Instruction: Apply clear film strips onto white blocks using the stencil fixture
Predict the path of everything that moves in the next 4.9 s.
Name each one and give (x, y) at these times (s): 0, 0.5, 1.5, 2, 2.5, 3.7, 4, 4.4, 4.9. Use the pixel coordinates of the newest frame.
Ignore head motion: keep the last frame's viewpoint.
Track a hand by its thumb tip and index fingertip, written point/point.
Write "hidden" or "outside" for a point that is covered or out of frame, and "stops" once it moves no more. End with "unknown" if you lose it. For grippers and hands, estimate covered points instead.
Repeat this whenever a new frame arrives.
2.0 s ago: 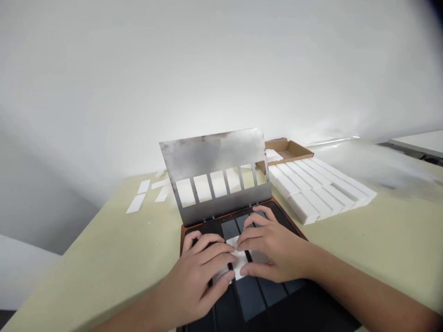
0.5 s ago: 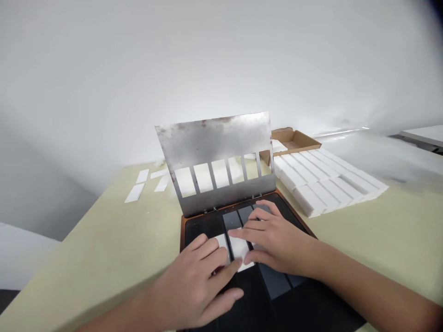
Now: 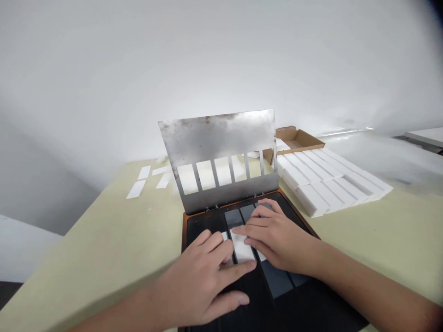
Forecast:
left hand: (247, 296)/(255, 263) (245, 298)/(250, 255) (241, 280)/(245, 265) (240, 291)/(251, 266) (235, 273)/(242, 248) (247, 302)/(251, 276) stops
right hand: (249, 240)/(234, 234) (252, 242)/(236, 242) (245, 253)/(234, 240) (240, 254)/(233, 239) (243, 269)/(233, 240) (241, 240)/(236, 209) stops

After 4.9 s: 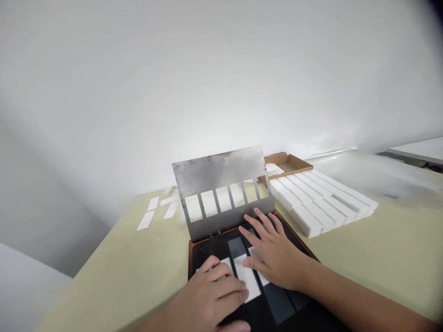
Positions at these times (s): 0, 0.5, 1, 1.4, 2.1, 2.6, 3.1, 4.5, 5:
clear film strip: (244, 268) (245, 273) (248, 279) (249, 280) (247, 280) (247, 272) stops
left hand: (252, 328)/(255, 300) (252, 326)/(255, 300) (246, 314)/(251, 295) (242, 309)/(251, 295) (247, 311)/(251, 298) (244, 314)/(254, 302) (253, 275)/(250, 293) (260, 287)/(266, 278) unknown
right hand: (244, 265)/(239, 234) (245, 268)/(234, 257) (246, 266)/(246, 273) (247, 269)/(246, 276) (248, 283)/(256, 288) (259, 238)/(265, 259) (264, 240)/(266, 249) (279, 228)/(277, 247) (275, 231)/(273, 249)

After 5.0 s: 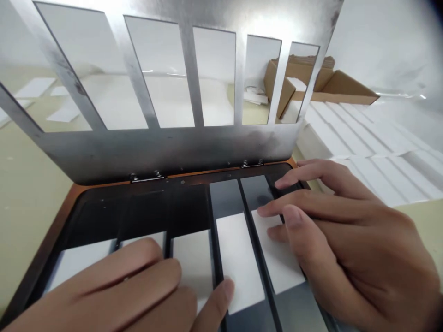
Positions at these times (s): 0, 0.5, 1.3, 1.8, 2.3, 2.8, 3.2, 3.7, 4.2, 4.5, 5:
clear film strip: (239, 260) (239, 260) (229, 258) (230, 252) (232, 247) (231, 249) (233, 251) (235, 264) stops
right hand: (293, 209)/(271, 251) (289, 225)/(274, 241) (226, 327)/(216, 260) outside/(206, 244) (231, 269)/(214, 247) outside/(214, 259) (237, 276)/(214, 251) (255, 260)/(216, 253) (252, 262)/(219, 256) (251, 265)/(217, 257) (258, 260)/(223, 261)

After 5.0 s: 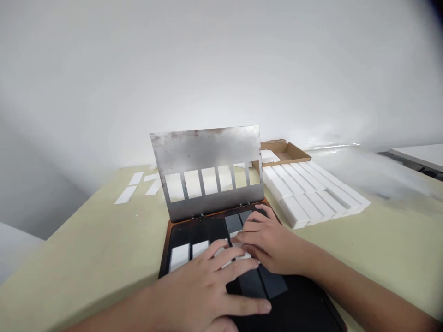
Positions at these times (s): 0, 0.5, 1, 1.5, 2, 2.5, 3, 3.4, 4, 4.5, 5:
clear film strip: (242, 253) (242, 253) (241, 252) (240, 248) (240, 245) (240, 245) (240, 244) (240, 243) (240, 247) (241, 250) (242, 250)
left hand: outside/(269, 304) outside/(270, 301) (238, 318)/(251, 310) (241, 292)/(243, 267) (247, 310)/(256, 280) (238, 281)/(244, 268) (245, 302)/(255, 279) (241, 287)/(253, 263) (239, 287)/(253, 264) (236, 283)/(247, 264) (236, 284)/(248, 264)
right hand: (250, 245)/(236, 248) (248, 249)/(239, 250) (241, 280)/(231, 244) (241, 274)/(231, 241) (244, 249)/(233, 243) (242, 270)/(232, 243) (239, 257)/(234, 244) (244, 244)/(234, 244) (240, 243)/(235, 235) (246, 242)/(244, 248) (251, 242)/(242, 248)

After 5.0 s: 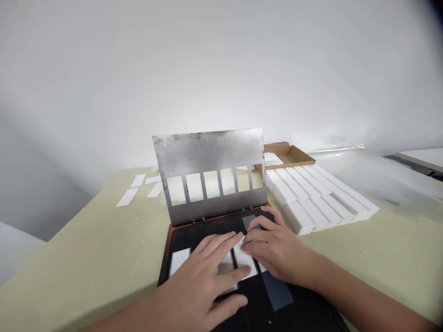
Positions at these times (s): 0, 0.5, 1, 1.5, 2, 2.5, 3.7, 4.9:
left hand: (238, 294)/(251, 272) (241, 296)/(250, 273) (239, 295)/(252, 271) (239, 295)/(250, 275) (236, 280)/(245, 267) (238, 287)/(249, 272) (243, 301)/(250, 281) (239, 295)/(248, 275)
right hand: (254, 249)/(244, 255) (252, 251)/(244, 256) (245, 260)/(240, 250) (247, 263)/(238, 244) (247, 260)/(238, 245) (246, 253)/(237, 246) (242, 252)/(240, 244) (246, 244)/(240, 247)

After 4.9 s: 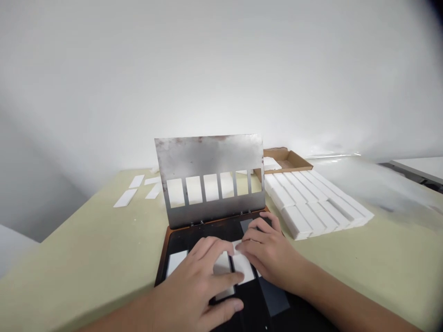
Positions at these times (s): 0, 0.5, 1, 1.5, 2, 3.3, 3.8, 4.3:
left hand: (236, 299)/(246, 280) (236, 296)/(247, 277) (241, 297)/(247, 279) (242, 297)/(246, 279) (241, 298)/(246, 279) (243, 261)/(245, 264) (244, 261)/(246, 261) (252, 282)/(266, 271)
right hand: (244, 248)/(238, 251) (248, 255)/(243, 259) (246, 255)/(242, 260) (246, 256)/(242, 260) (246, 257)/(242, 261) (263, 241)/(256, 235) (267, 239)/(256, 229) (275, 260)/(255, 234)

